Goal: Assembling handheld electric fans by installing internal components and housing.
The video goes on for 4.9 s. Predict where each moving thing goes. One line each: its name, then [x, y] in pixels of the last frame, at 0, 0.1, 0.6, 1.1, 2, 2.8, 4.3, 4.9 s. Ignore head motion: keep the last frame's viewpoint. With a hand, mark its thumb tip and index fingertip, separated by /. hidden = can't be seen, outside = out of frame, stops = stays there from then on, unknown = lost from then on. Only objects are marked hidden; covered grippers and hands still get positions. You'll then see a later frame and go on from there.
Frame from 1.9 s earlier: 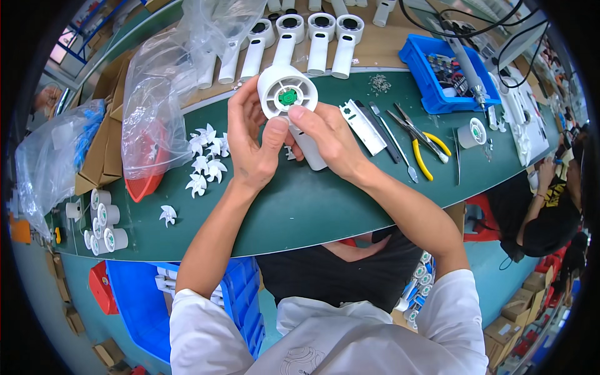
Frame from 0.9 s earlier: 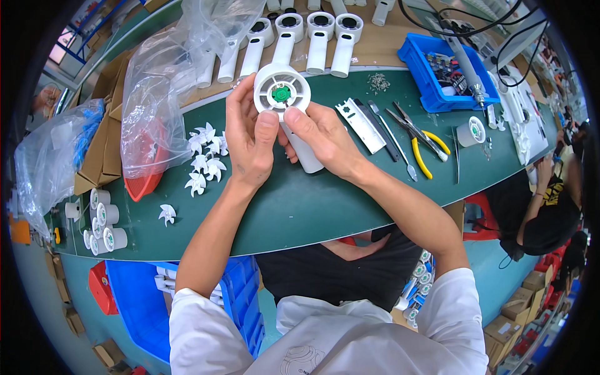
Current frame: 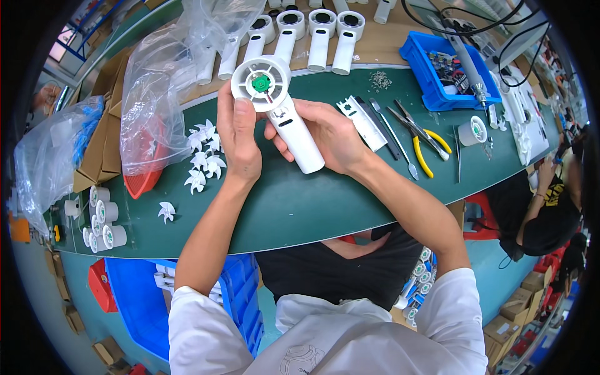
white handheld fan: [277, 111] [278, 110] [286, 114] [302, 114] [303, 111] [301, 125] [319, 152] [320, 150]
metal tweezers with white end: [425, 136] [425, 136] [425, 136] [425, 136] [425, 136] [425, 136] [410, 207] [412, 168]
left hand: [239, 100]/[248, 80] [240, 99]/[248, 78] [262, 105]/[249, 72] [296, 123]/[260, 77] [289, 127]/[256, 75] [261, 119]/[307, 116] [296, 118]/[336, 134] [297, 114]/[337, 134]
right hand: [299, 99]/[266, 115] [301, 98]/[268, 114] [304, 100]/[272, 122] [299, 106]/[286, 128] [298, 108]/[287, 117] [308, 192]/[319, 148] [393, 213]/[402, 205] [378, 162]/[398, 145]

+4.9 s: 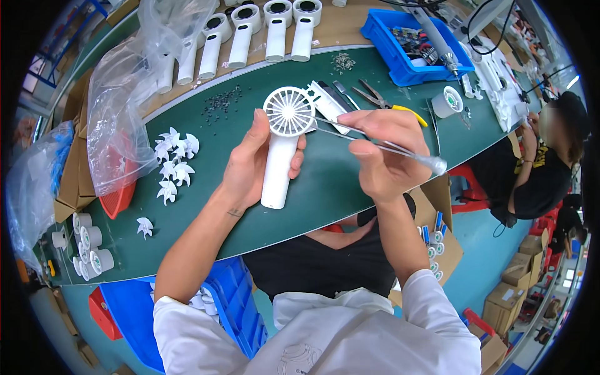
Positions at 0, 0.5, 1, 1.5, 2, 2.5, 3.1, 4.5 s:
metal tweezers with white end: [382, 144] [368, 151] [352, 161] [359, 165] [359, 164] [352, 162] [354, 160] [379, 162]
right hand: [345, 144]/[364, 123] [326, 142]/[347, 129] [312, 153]/[338, 140] [319, 149]/[344, 140] [319, 149]/[342, 144] [318, 148]/[337, 142] [321, 140]/[335, 139] [354, 161]/[376, 146]

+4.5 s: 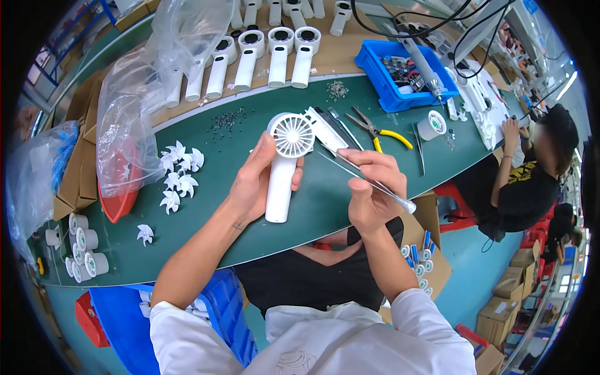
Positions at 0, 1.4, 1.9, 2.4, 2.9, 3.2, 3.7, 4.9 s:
metal tweezers with white end: [368, 179] [350, 181] [346, 182] [343, 181] [341, 180] [342, 180] [342, 180] [418, 171]
left hand: [265, 133]/[294, 141] [261, 133]/[302, 147] [261, 133]/[303, 149] [260, 133]/[303, 148] [259, 133]/[303, 147] [259, 133]/[303, 147] [259, 132]/[303, 147] [282, 143]/[300, 140]
right hand: [347, 179]/[366, 166] [318, 166]/[329, 161] [312, 167]/[325, 160] [312, 166]/[326, 159] [309, 164]/[324, 159] [309, 165]/[324, 159] [309, 166]/[324, 160] [397, 155]/[394, 159]

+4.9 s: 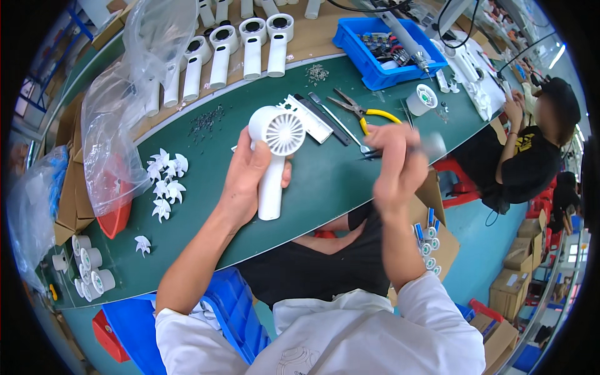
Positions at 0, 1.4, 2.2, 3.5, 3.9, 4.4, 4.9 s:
white handheld fan: [275, 157] [257, 135] [259, 140] outside outside outside outside
metal tweezers with white end: [408, 150] [379, 118] stops
left hand: [258, 136]/[280, 130] [272, 150]/[225, 111] [282, 155]/[272, 138] unknown
right hand: [383, 134]/[381, 139] [286, 114]/[257, 75] [286, 118]/[256, 72] [290, 70]/[267, 70] stops

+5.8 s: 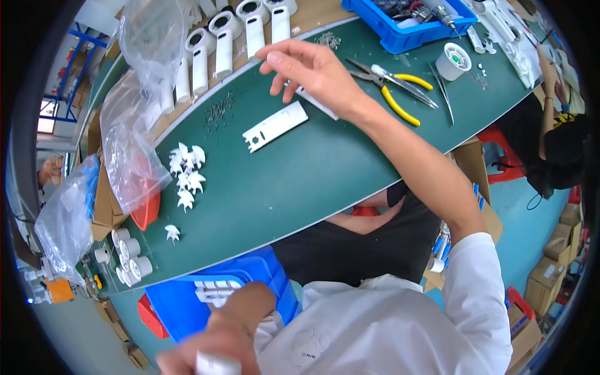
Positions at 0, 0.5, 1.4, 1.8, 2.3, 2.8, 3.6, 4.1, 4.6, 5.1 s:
white handheld fan: [217, 366] [225, 110] [293, 195] [283, 141] [317, 130] [316, 130] [281, 135] [455, 262] [440, 324] [437, 344]
clear plastic bag: [153, 39] [153, 39] [153, 39] [153, 39] [153, 39] [153, 39] [132, 74] [119, 80] [108, 81] [117, 77]
left hand: outside [228, 160]/[227, 103] [223, 102]/[286, 79] [215, 104]/[285, 77] [249, 99]/[288, 90] [176, 150]/[184, 152] [167, 38]/[167, 31] [143, 65]/[142, 61] [137, 61]/[134, 65] [144, 58]/[139, 49]
right hand: [271, 57]/[259, 58] [267, 110]/[254, 105] [319, 214]/[320, 212] [284, 178]/[275, 146] [310, 164]/[297, 136] [302, 158]/[298, 134] [280, 168]/[284, 146] [369, 259]/[352, 245] outside unknown

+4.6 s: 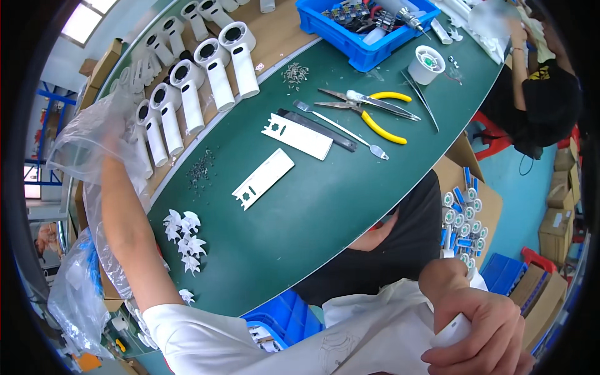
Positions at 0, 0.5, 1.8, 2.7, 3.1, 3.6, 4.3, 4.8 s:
white handheld fan: [453, 335] [452, 351] [264, 121] [262, 137] [256, 149] [254, 154] stops
small white switch cap: hidden hidden [255, 171] [254, 166] [263, 163] stops
clear plastic bag: [96, 141] [104, 135] [111, 146] stops
left hand: [120, 117]/[119, 121] [127, 113]/[120, 104] [260, 175]/[246, 159] [252, 177]/[243, 167] [259, 175]/[253, 166] [262, 177]/[255, 165] [259, 174]/[246, 159] [262, 176]/[246, 162]

